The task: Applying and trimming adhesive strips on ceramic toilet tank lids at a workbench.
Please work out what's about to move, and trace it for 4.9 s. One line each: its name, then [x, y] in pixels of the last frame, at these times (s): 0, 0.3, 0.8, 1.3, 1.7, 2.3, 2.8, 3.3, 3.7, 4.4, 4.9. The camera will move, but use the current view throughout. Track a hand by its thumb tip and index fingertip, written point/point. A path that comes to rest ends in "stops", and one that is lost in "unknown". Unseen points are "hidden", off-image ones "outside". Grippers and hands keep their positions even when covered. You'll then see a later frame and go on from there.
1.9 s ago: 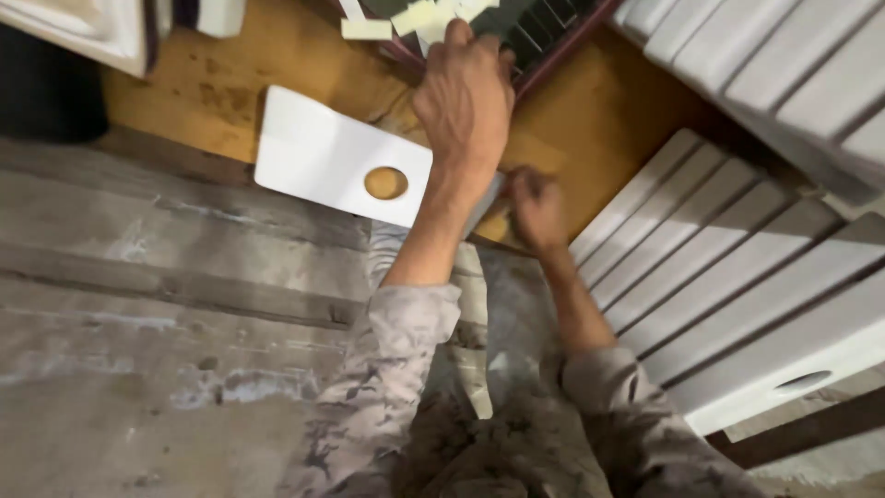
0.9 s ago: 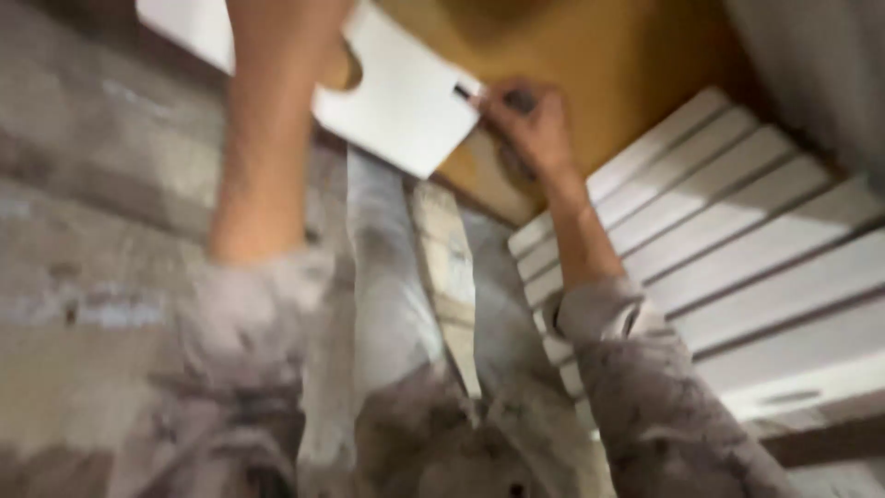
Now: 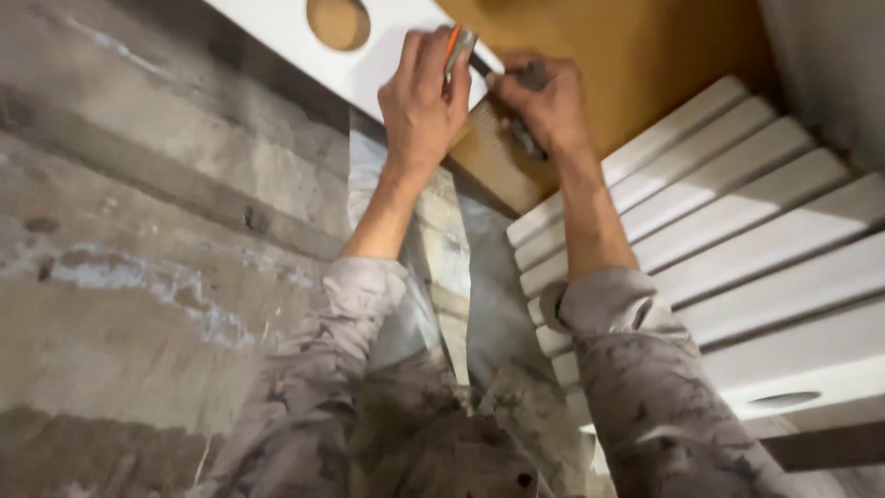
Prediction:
white ceramic tank lid: [346, 25] [346, 25] [346, 25] [346, 25] [313, 2] outside [348, 136] hidden hidden hidden hidden
dark gray cloth: [526, 118] [526, 126] [521, 128] [545, 105] [473, 49] [518, 122] [383, 188] hidden hidden hidden outside
small orange and gray scraper: [458, 50] [460, 62] [475, 89] outside outside outside [139, 209] hidden hidden hidden hidden
left hand: [464, 54]/[453, 29] [466, 66]/[457, 46] [477, 83]/[469, 62] [296, 4]/outside [309, 3]/outside outside [160, 217]/[183, 165] outside outside outside outside
right hand: [493, 76]/[491, 74] [493, 87]/[493, 85] [503, 86]/[490, 80] [533, 111]/[546, 79] [465, 91]/[457, 61] [503, 139]/[514, 105] [322, 202]/[373, 134] unknown

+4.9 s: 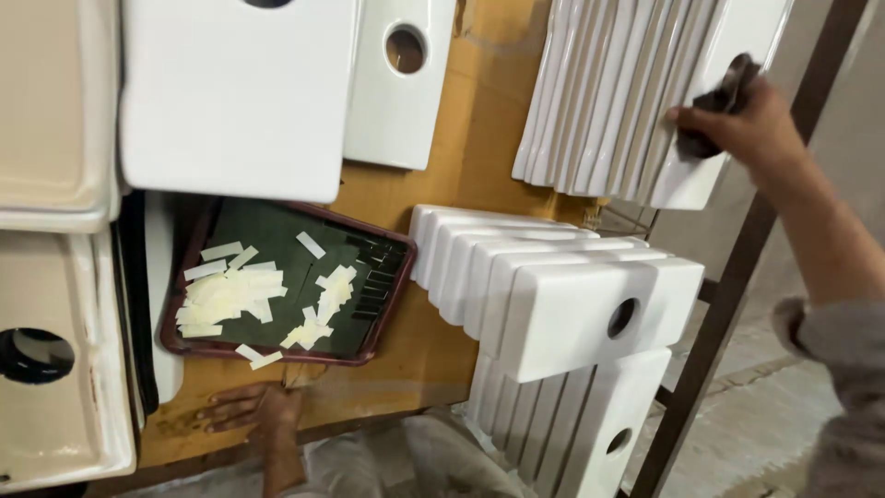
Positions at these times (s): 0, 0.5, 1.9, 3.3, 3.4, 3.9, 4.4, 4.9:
white ceramic tank lid: [726, 76] [491, 80] [419, 75] hidden hidden hidden hidden hidden
white ceramic tank lid: hidden [702, 67] [702, 67] [313, 468] [336, 448] [328, 415] stops
dark gray cloth: [712, 111] [497, 93] [611, 124] outside [356, 490] [402, 393] [422, 381] [426, 385]
left hand: [304, 374]/[215, 400] [297, 378]/[220, 412] [305, 383]/[216, 401] outside outside/[246, 491] [340, 325]/[337, 326] [367, 396]/[365, 398] [364, 401]/[356, 398]
right hand: [686, 115]/[725, 89] [471, 92]/[496, 84] [597, 125]/[602, 103] outside/[337, 495] [347, 497]/[340, 465] [398, 399]/[396, 393] [389, 382]/[383, 372] [395, 384]/[389, 374]

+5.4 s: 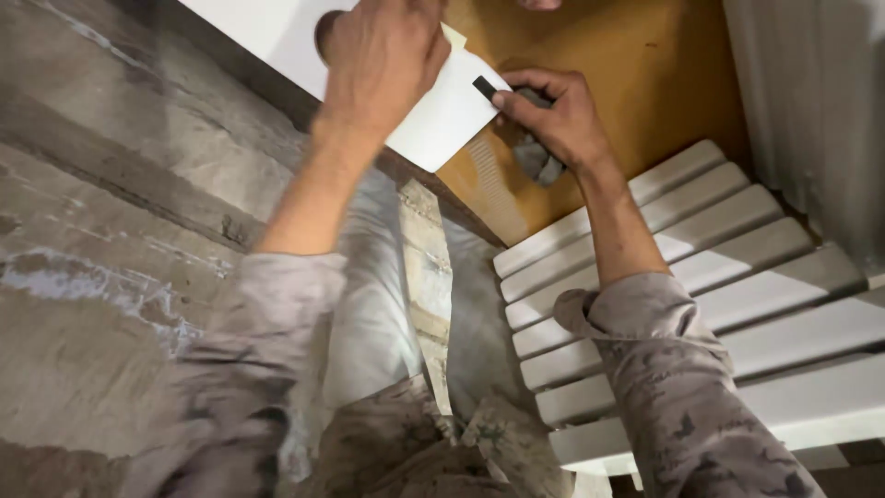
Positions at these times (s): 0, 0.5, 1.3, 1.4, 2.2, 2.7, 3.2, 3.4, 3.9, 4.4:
white ceramic tank lid: [325, 35] [325, 35] [325, 35] [325, 35] [325, 35] [325, 35] [365, 20] [345, 24] outside [393, 18]
dark gray cloth: [535, 152] [516, 144] [524, 146] [523, 145] [517, 136] [519, 134] [526, 108] [496, 84] [456, 47] [423, 158]
small orange and gray scraper: hidden hidden [438, 66] [466, 98] [439, 41] [464, 82] outside outside outside hidden
black adhesive strip: [485, 89] [472, 84] [473, 83] [473, 81] [472, 70] [477, 73] [477, 73] [477, 73] [498, 71] [522, 69]
left hand: [432, 29]/[426, 14] [437, 9]/outside [452, 76]/[439, 54] [481, 94]/[469, 69] [459, 70]/[446, 48] [467, 72]/[455, 50] outside outside outside outside
right hand: [496, 100]/[490, 87] [479, 94]/[483, 97] [490, 95]/[488, 88] [493, 93]/[490, 82] [489, 90]/[481, 73] [508, 80]/[487, 67] [538, 111]/[544, 86] [496, 88]/[493, 72] [454, 69]/[449, 45] [430, 161]/[434, 107]

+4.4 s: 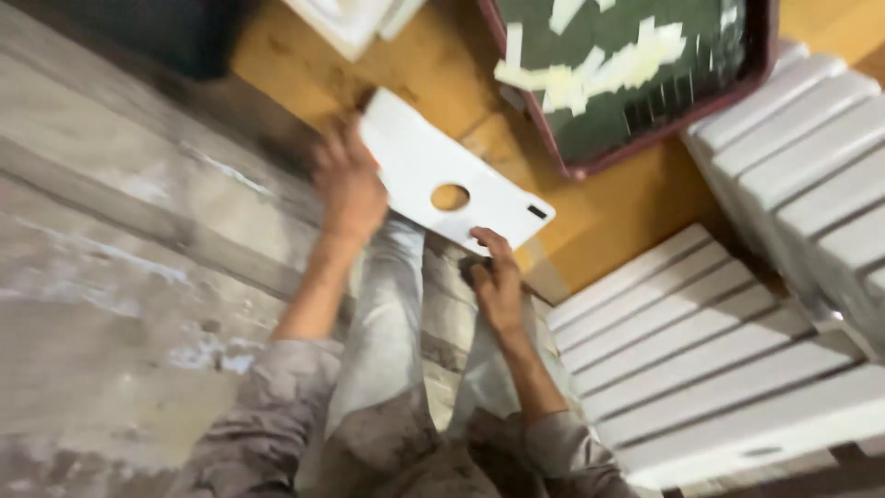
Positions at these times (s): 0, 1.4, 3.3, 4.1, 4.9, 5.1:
white ceramic tank lid: [445, 180] outside hidden hidden hidden hidden
white ceramic tank lid: hidden outside outside [408, 158] [396, 173] [396, 173]
dark gray cloth: [474, 268] outside hidden hidden [540, 222] [535, 238]
left hand: [364, 176]/[346, 123] [443, 121]/[335, 98] [436, 159]/[363, 128] [558, 90]/[552, 89] [491, 191]/[486, 189] [462, 193]/[459, 193]
right hand: [479, 268]/[478, 234] outside outside [421, 217]/[430, 208] [511, 199]/[515, 196] [509, 211]/[509, 201]

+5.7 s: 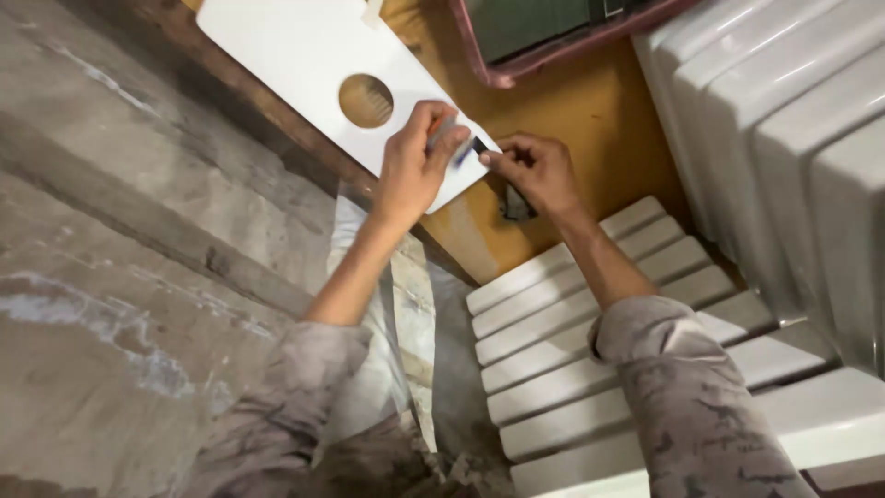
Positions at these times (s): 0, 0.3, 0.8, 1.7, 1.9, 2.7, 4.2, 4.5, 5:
white ceramic tank lid: [357, 86] [357, 86] [357, 86] [357, 86] [361, 99] [347, 69] [371, 158] [412, 150] [402, 110]
dark gray cloth: [517, 199] [517, 197] [517, 196] [516, 166] [511, 166] [497, 168] [387, 181] [383, 175] [564, 134]
small orange and gray scraper: [454, 142] [448, 137] [475, 147] [375, 102] [322, 39] outside [229, 161] hidden hidden
black adhesive strip: [478, 145] [478, 145] [479, 148] [481, 153] [481, 153] [481, 153] hidden [533, 127] [532, 127]
left hand: [469, 130]/[457, 124] [458, 146]/[447, 130] [473, 143]/[463, 125] [382, 106]/[367, 88] [327, 41]/[293, 8] [309, 10]/outside [270, 174]/[252, 85] [288, 121]/[272, 99] [314, 56]/outside
right hand: [486, 159]/[488, 151] [488, 160]/[488, 150] [494, 159]/[487, 146] [503, 171]/[500, 142] [514, 202]/[490, 174] [470, 203]/[469, 168] [342, 168]/[370, 140] [338, 162]/[390, 156] [533, 127]/[569, 117]

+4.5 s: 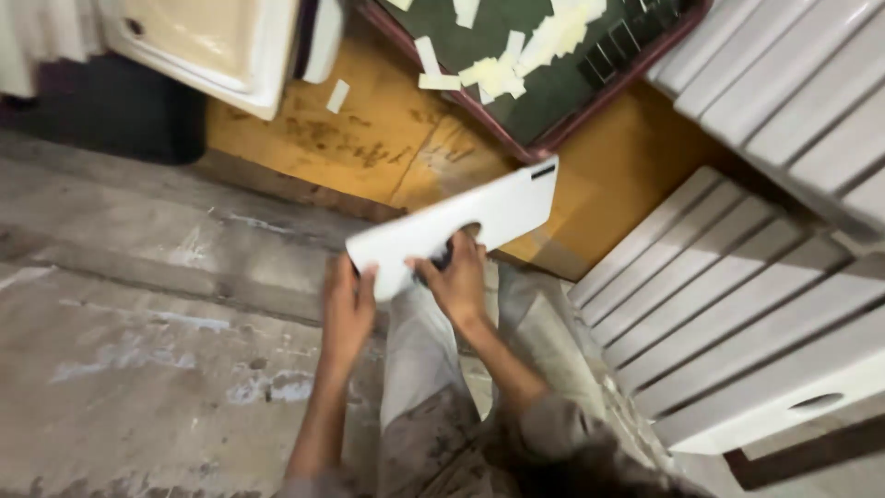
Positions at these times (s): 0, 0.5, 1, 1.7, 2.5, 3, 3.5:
white ceramic tank lid: [456, 224] [441, 191] [442, 188] [442, 195] [437, 193] [465, 288] [734, 148]
dark gray cloth: [440, 263] [569, 175] [511, 197] [540, 180] [515, 180] [483, 327] [789, 303]
black adhesive strip: [543, 172] [544, 167] [545, 163] [545, 163] [545, 163] [513, 190] hidden
left hand: [370, 267]/[356, 252] [369, 204]/[338, 170] [367, 205]/[339, 174] [370, 209]/[342, 176] [362, 203]/[343, 172] [442, 368]/[420, 335] [478, 328]/[459, 287]
right hand: [408, 269]/[440, 246] [540, 180]/[568, 160] [508, 225]/[517, 206] [524, 186]/[533, 166] [464, 204]/[463, 192] [457, 330]/[482, 274] [663, 342]/[795, 298]

